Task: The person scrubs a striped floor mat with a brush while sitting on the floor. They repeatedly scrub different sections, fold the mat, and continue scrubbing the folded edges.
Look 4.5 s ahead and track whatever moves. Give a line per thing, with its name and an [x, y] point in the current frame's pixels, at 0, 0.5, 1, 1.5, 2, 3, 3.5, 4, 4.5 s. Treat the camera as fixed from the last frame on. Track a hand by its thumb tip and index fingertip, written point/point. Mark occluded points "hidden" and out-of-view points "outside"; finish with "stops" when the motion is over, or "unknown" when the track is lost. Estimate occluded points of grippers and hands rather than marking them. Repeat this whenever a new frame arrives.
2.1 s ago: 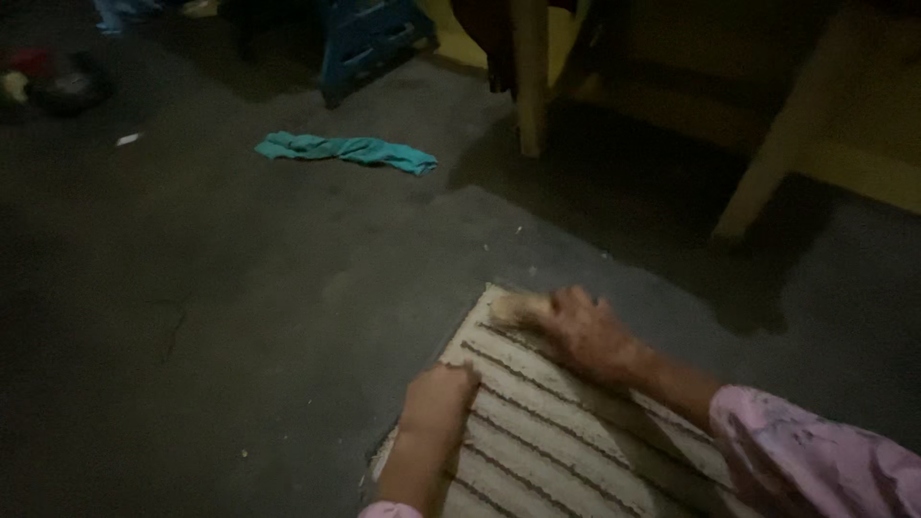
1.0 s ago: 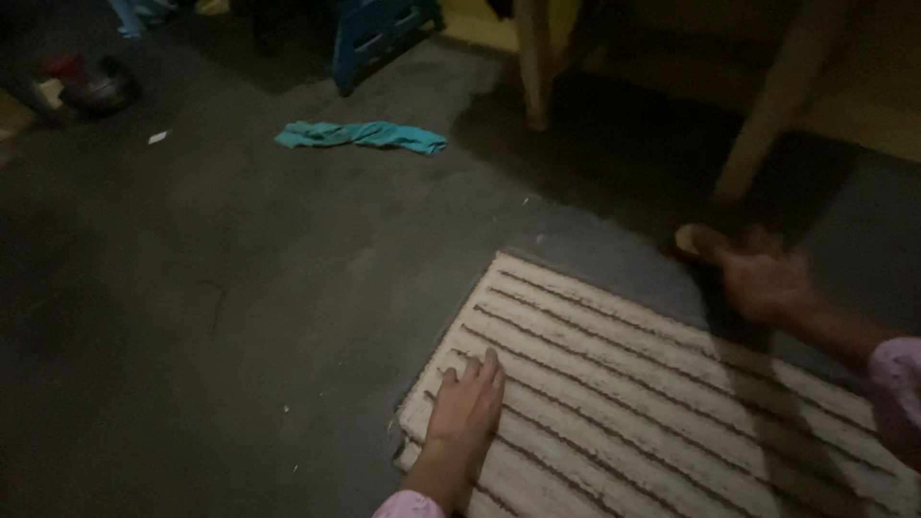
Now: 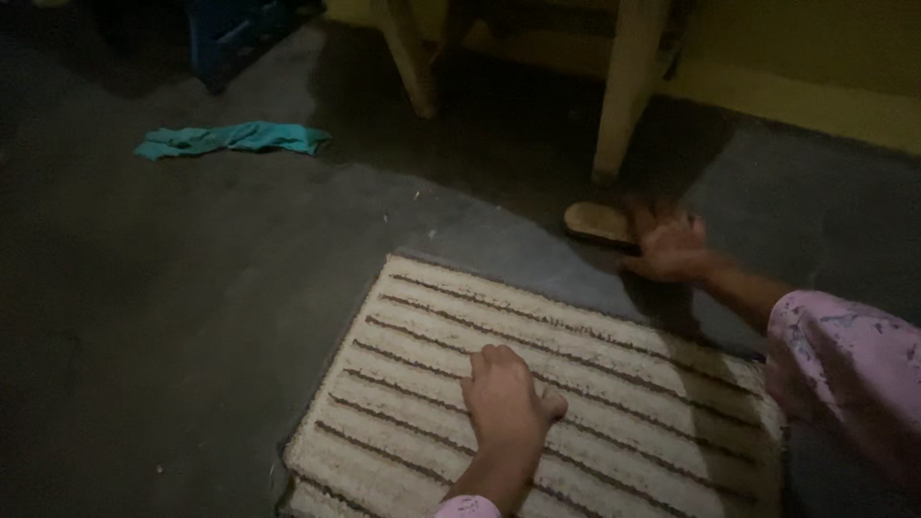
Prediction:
beige striped floor mat: [540, 424] [552, 431] [550, 425] [544, 444] [542, 430] [532, 426] [485, 386] [439, 355] [434, 362]
wooden scrub brush: [612, 226] [556, 310] [625, 248] [650, 252] [650, 252] [650, 252] [650, 252] [650, 252] [581, 243]
left hand: [557, 404]/[507, 367] [552, 402]/[509, 372] [555, 415]/[505, 368] [562, 447]/[494, 394] [491, 378]/[447, 323] [567, 413]/[454, 309] [474, 305]/[454, 304] [411, 273]/[395, 250] [367, 266]/[375, 282]
right hand: [620, 262]/[637, 201] [579, 345]/[559, 317] [626, 252]/[625, 220] [570, 335]/[575, 295] [567, 275]/[590, 268] [538, 272]/[524, 282] [498, 197]/[481, 215] [604, 243]/[616, 203] [572, 256]/[569, 217]

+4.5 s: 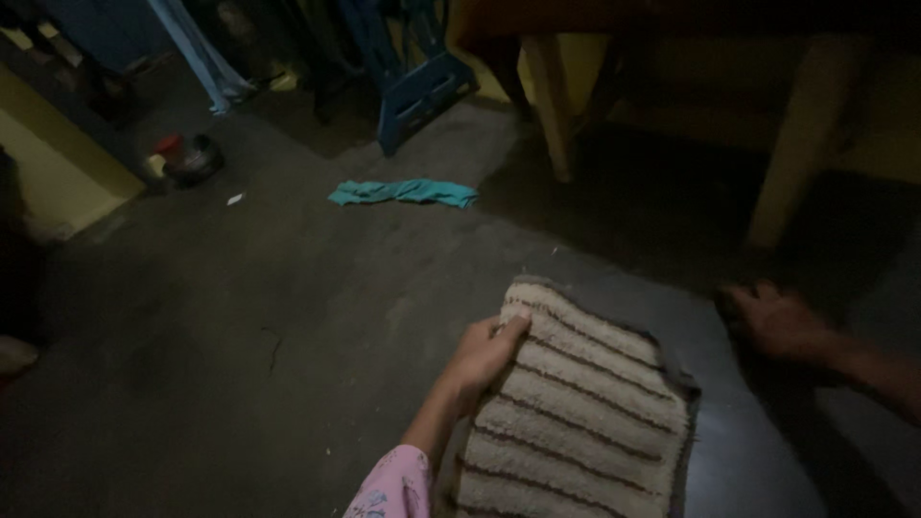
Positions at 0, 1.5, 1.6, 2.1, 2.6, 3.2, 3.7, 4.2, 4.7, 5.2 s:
beige striped floor mat: [576, 410] [582, 426] [582, 439] [592, 454] [563, 435] [532, 405] [612, 395] [554, 389] [557, 390] [552, 411]
wooden scrub brush: [748, 319] hidden [809, 446] hidden outside outside outside outside [633, 458] hidden
left hand: [526, 312]/[525, 326] [573, 232]/[561, 270] [583, 252]/[570, 277] [578, 260]/[562, 272] [539, 227]/[512, 278] [512, 202]/[503, 226] [539, 186]/[528, 211] [507, 226]/[510, 245] [502, 226]/[501, 241] [478, 214]/[480, 255]
right hand: [722, 329]/[721, 287] [602, 310]/[599, 246] [611, 354]/[602, 299] [656, 309]/[642, 214] [658, 364]/[653, 308] [607, 378]/[606, 352] [558, 315]/[558, 255] [565, 312]/[575, 229] [596, 326]/[607, 286] [529, 365]/[524, 283]

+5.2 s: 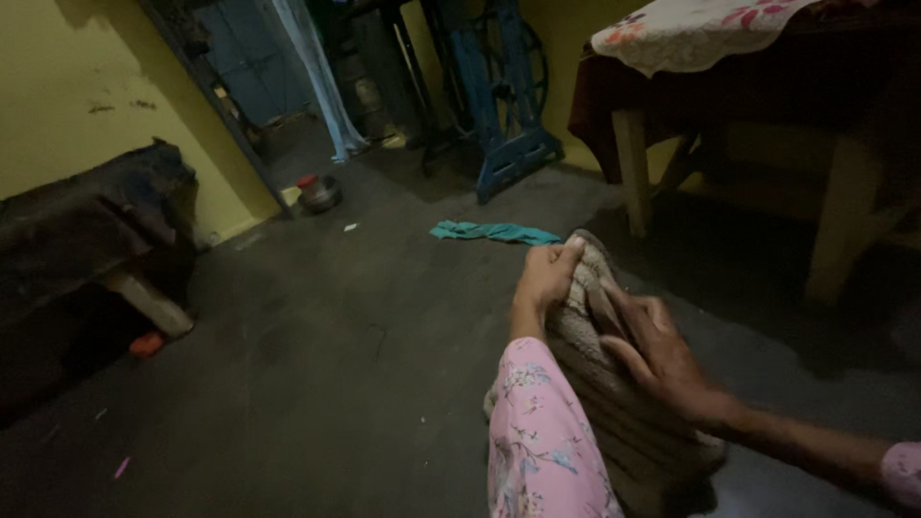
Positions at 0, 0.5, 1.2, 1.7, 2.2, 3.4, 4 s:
beige striped floor mat: [619, 388] [601, 370] [629, 320] [610, 336] [572, 275] [633, 338] [604, 299]
wooden scrub brush: [616, 324] [694, 278] [698, 211] [639, 208] hidden [753, 439] [594, 396]
left hand: [581, 239]/[575, 269] [618, 258]/[613, 264] [610, 263]/[590, 243] [596, 244]/[589, 254] [529, 186]/[533, 206] [605, 252]/[619, 257] [577, 255]/[586, 265]
right hand: [608, 344]/[611, 286] [646, 254]/[653, 224] [665, 172]/[665, 177] [661, 149]/[650, 160] [651, 366]/[657, 329] [721, 370]/[735, 380] [615, 399]/[577, 372]

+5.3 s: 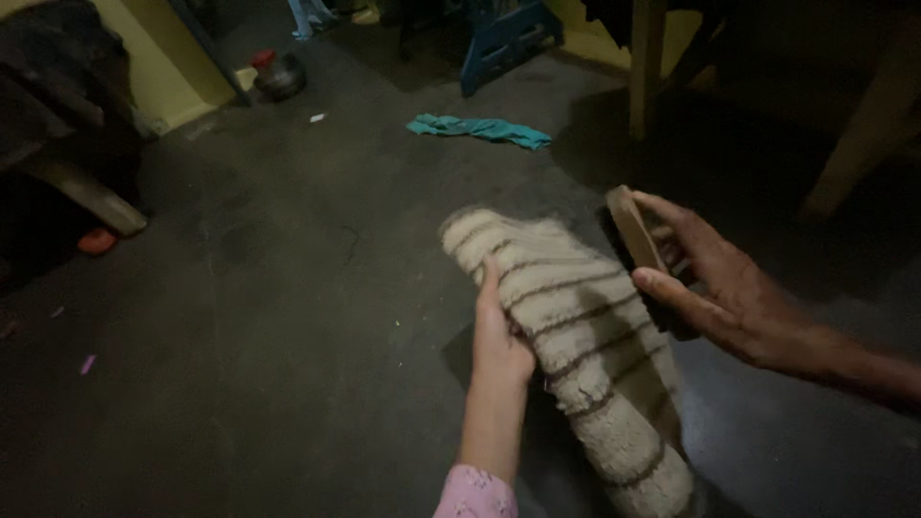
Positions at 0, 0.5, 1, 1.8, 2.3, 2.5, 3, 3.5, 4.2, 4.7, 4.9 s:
beige striped floor mat: [590, 338] [562, 400] [574, 398] [574, 399] [597, 389] [598, 395] [577, 390] [587, 384] [586, 391] [606, 372] [609, 372]
wooden scrub brush: [642, 256] [525, 363] [576, 341] [632, 319] [563, 370] [579, 374] [641, 344] [582, 408] [692, 343] [628, 411] [630, 403]
left hand: [488, 259]/[525, 254] [485, 348]/[464, 349] [492, 338]/[487, 337] [494, 319]/[498, 317] [531, 374]/[501, 392] [524, 367]/[499, 379] [517, 378]/[459, 344] [544, 424]/[498, 340] [531, 394]/[511, 338] [543, 394]/[517, 347] [581, 404]/[525, 349]
right hand: [636, 280]/[638, 207] [530, 392]/[519, 344] [580, 366]/[586, 354] [633, 321]/[635, 292] [557, 381]/[549, 330] [581, 406]/[568, 356] [633, 370]/[625, 328] [574, 444]/[557, 398] [667, 368]/[680, 322] [623, 444]/[610, 389] [632, 431]/[620, 378]

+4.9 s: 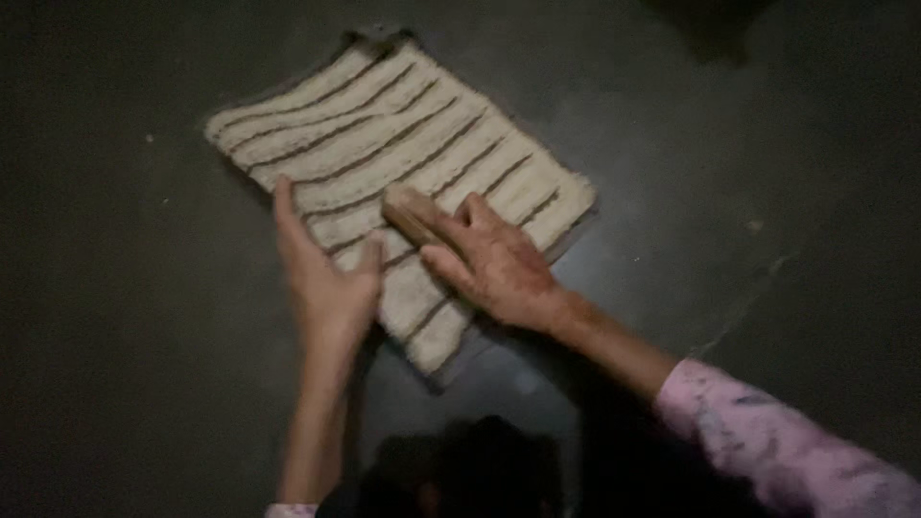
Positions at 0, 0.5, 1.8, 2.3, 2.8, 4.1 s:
beige striped floor mat: [403, 194] [406, 224] [408, 213] [394, 211] [390, 194] [396, 201]
wooden scrub brush: [424, 227] [432, 234] [414, 264] [542, 136] [446, 204] [593, 99]
left hand: [373, 240]/[281, 186] [359, 274]/[282, 193] [346, 265]/[278, 218] [336, 261]/[276, 211] [346, 261]/[263, 216] [348, 260]/[272, 187]
right hand: [427, 260]/[412, 198] [438, 273]/[401, 232] [420, 313]/[399, 257] [520, 161]/[536, 114] [449, 245]/[424, 202] [564, 125]/[590, 85]

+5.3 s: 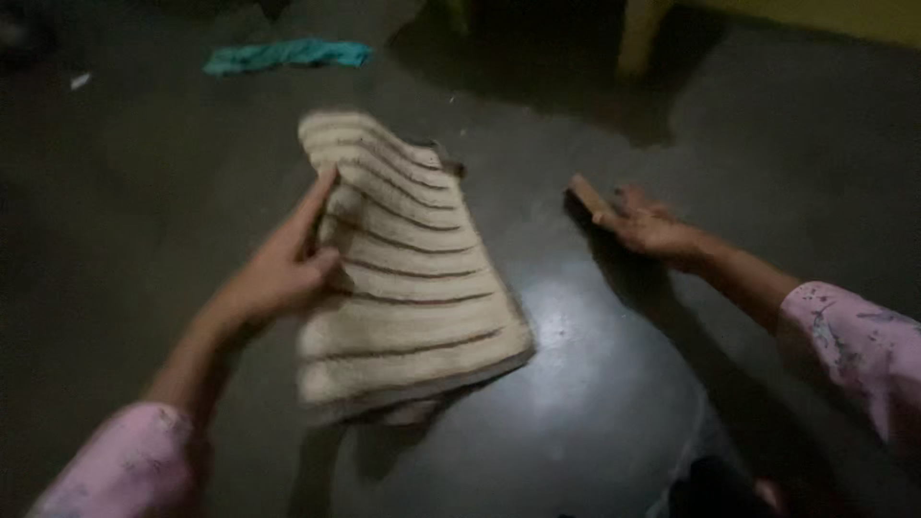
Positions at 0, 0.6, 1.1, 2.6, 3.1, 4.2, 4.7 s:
beige striped floor mat: [403, 273] [444, 262] [443, 251] [444, 269] [436, 269] [439, 281] [449, 290]
wooden scrub brush: [593, 206] [682, 149] [475, 290] [442, 306] [510, 211] [447, 221] [493, 209]
left hand: [339, 251]/[329, 159] [314, 297]/[374, 237] [453, 337]/[435, 341] [401, 322]/[412, 349] [403, 327]/[397, 338] [369, 312]/[372, 336] [384, 321]/[380, 334]
right hand: [592, 215]/[611, 188] [705, 138]/[682, 146] [488, 328]/[474, 289] [441, 309]/[440, 258] [513, 246]/[500, 215] [454, 257]/[454, 212] [495, 243]/[489, 210]

